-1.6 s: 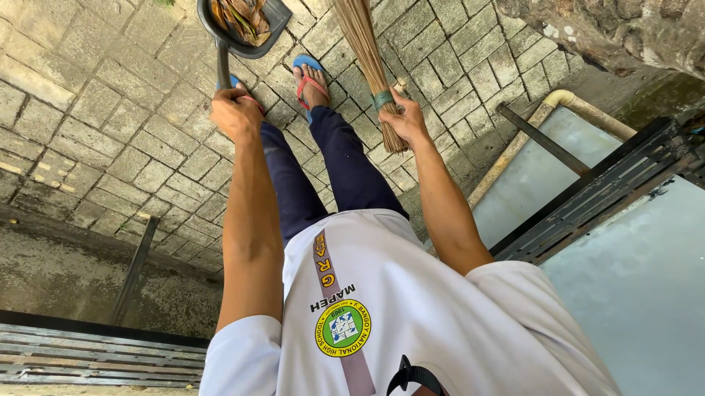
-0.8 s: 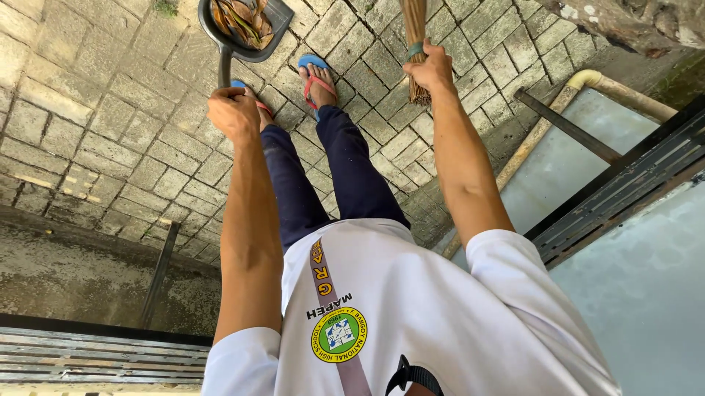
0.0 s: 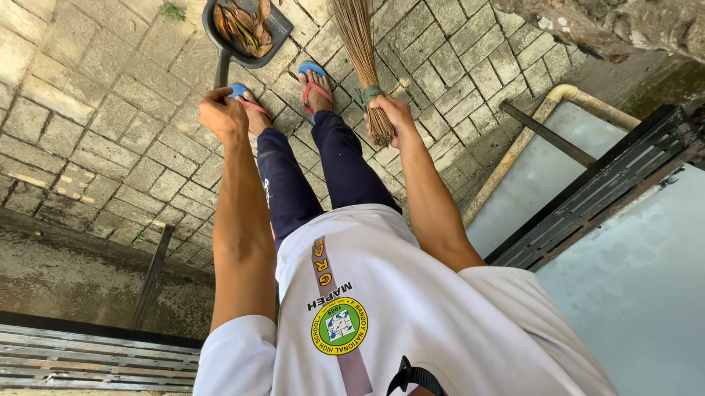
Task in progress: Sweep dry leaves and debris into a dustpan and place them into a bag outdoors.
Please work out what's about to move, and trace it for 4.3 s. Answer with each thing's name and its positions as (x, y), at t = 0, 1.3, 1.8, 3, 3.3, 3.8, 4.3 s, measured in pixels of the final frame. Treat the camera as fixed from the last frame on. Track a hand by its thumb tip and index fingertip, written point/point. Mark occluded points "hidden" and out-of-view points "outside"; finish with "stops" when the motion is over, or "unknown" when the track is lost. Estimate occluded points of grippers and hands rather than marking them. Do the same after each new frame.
dark gray long-handled dustpan: (245, 32) outside outside outside outside outside outside
brown stick broom with green band: (362, 55) (270, 41) (299, 37) outside outside outside outside
left hand: (224, 99)/(228, 90) outside outside outside outside outside outside
right hand: (372, 103)/(368, 94) (289, 97)/(279, 94) (306, 101)/(305, 96) (166, 68)/(215, 60) outside/(180, 18) outside outside

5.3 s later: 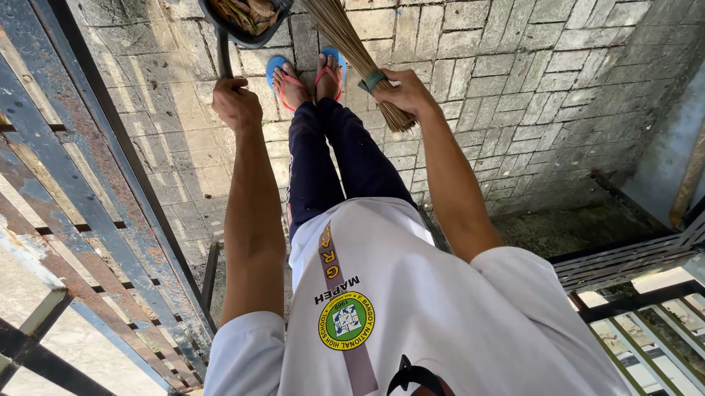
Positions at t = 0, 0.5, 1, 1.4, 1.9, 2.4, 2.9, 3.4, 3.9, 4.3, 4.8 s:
dark gray long-handled dustpan: (245, 18) (245, 22) (228, 45) (226, 50) (230, 47) (240, 40) (249, 43) (251, 50) (254, 57) stops
brown stick broom with green band: (347, 44) (360, 24) (307, 24) (322, 17) (349, 20) (369, 20) (361, 37) (374, 29) (375, 25) (364, 34) (355, 45)
left hand: (238, 91)/(244, 83) (242, 90)/(248, 83) (229, 122)/(231, 113) (232, 123)/(234, 114) (230, 125)/(234, 115) (235, 118)/(240, 107) (239, 120)/(244, 109) (241, 132)/(245, 121) (249, 141)/(253, 130) stops
right hand: (376, 100)/(383, 71) (362, 58)/(375, 22) (337, 61)/(338, 29) (334, 59)/(339, 28) (367, 65)/(374, 35) (373, 64)/(391, 36) (388, 76)/(397, 47) (376, 65)/(384, 39) (373, 55)/(383, 27) (367, 63)/(376, 26) (391, 90)/(387, 50)

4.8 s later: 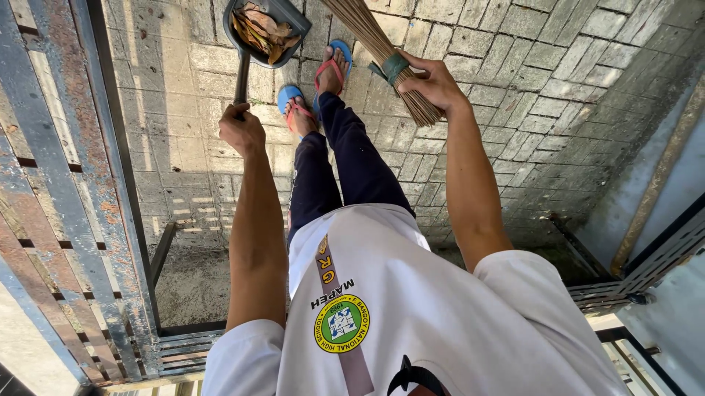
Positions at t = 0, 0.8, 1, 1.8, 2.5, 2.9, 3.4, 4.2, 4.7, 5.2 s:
dark gray long-handled dustpan: (264, 31) (266, 31) (267, 31) (312, 55) (331, 50) (325, 53) (326, 50) stops
brown stick broom with green band: (371, 40) (363, 31) (348, 43) (460, 84) (512, 49) (440, 40) (476, 26) (438, 48) (496, 47) (445, 64)
left hand: (243, 117)/(248, 106) (246, 115)/(252, 106) (249, 114)/(256, 105) (275, 120)/(282, 112) (312, 112)/(315, 108) (312, 111)/(314, 107) (309, 105)/(312, 103) (317, 110)/(320, 108) stops
right hand: (399, 91)/(401, 52) (374, 74)/(381, 43) (397, 107)/(391, 66) (460, 124)/(463, 104) (517, 99)/(525, 71) (452, 88)/(460, 62) (468, 63)/(491, 41) (432, 93)/(454, 69) (481, 87)/(507, 63) (487, 132)/(491, 96)

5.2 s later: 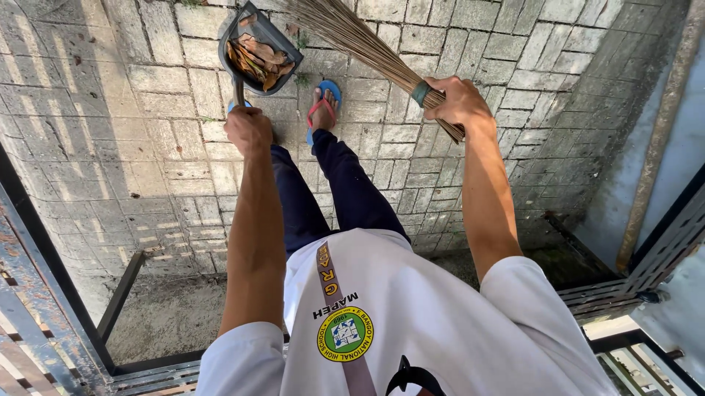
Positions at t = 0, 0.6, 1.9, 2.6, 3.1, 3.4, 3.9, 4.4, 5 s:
dark gray long-handled dustpan: (259, 52) (259, 54) (252, 73) (207, 81) (189, 82) (172, 95) (158, 104) (146, 122) (128, 99)
brown stick broom with green band: (374, 53) (361, 68) (335, 119) (325, 103) (295, 105) (281, 69) (244, 64) (186, 109) (172, 6)
left hand: (251, 116)/(257, 113) (253, 118)/(260, 115) (216, 125)/(227, 122) (170, 142)/(182, 137) (164, 148)/(172, 141) (169, 168)/(173, 160) (172, 176)/(175, 169) (181, 189)/(181, 181) (178, 164)/(175, 155)
right hand: (430, 120)/(430, 81) (400, 131)/(405, 98) (333, 174)/(339, 165) (316, 143)/(328, 129) (318, 166)/(326, 135) (284, 104)/(294, 84) (288, 107)/(285, 75) (241, 131)/(241, 107) (191, 32)/outside

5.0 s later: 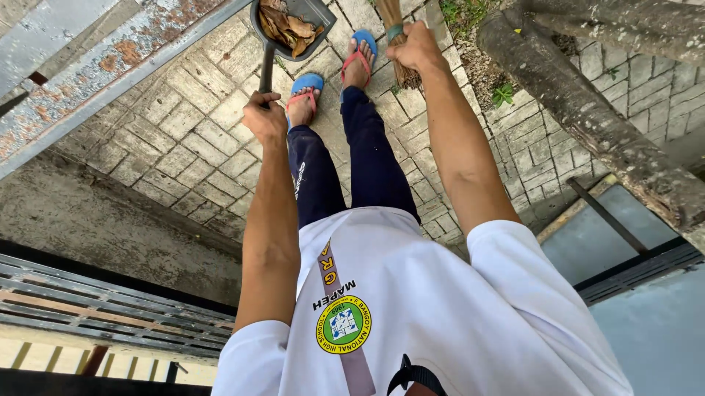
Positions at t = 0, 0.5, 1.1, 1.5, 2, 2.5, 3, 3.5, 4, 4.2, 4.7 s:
dark gray long-handled dustpan: (290, 26) (291, 18) (295, 13) (296, 15) (314, 14) outside outside outside outside outside outside
brown stick broom with green band: (392, 22) (438, 14) (418, 23) (415, 26) (423, 43) (466, 26) (490, 68) (497, 88) (502, 86) (493, 79) (558, 44)
left hand: (270, 104)/(275, 97) (278, 99)/(285, 90) (278, 97)/(284, 89) (275, 96)/(281, 90) (281, 83)/(290, 78) (334, 44)/(343, 41) (325, 36)/(337, 36) (322, 33)/(333, 33) (325, 21)/(335, 22) (334, 8)/(345, 8) outside
right hand: (388, 49)/(405, 31) (450, 82)/(462, 49) (465, 91)/(463, 54) (414, 80)/(429, 57) (440, 130)/(446, 98) (443, 66)/(458, 58) (463, 114)/(471, 100) (478, 128)/(476, 117) (481, 104)/(503, 94) (468, 118)/(485, 103) (539, 57)/(564, 48)

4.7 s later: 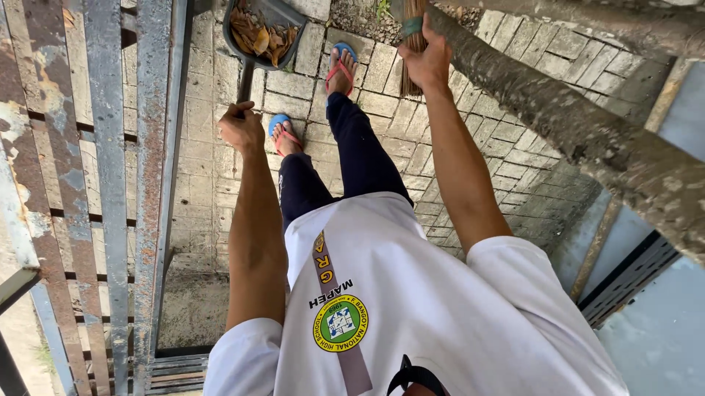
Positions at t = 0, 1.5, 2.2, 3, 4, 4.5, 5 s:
dark gray long-handled dustpan: (262, 33) outside outside outside outside outside outside
brown stick broom with green band: (413, 24) outside outside outside outside outside outside
left hand: (245, 112)/(252, 104) (227, 42)/(234, 34) outside outside outside outside outside
right hand: (402, 50)/(425, 19) (404, 34)/(419, 21) (395, 34)/(410, 26) (365, 73)/(381, 57) outside outside outside

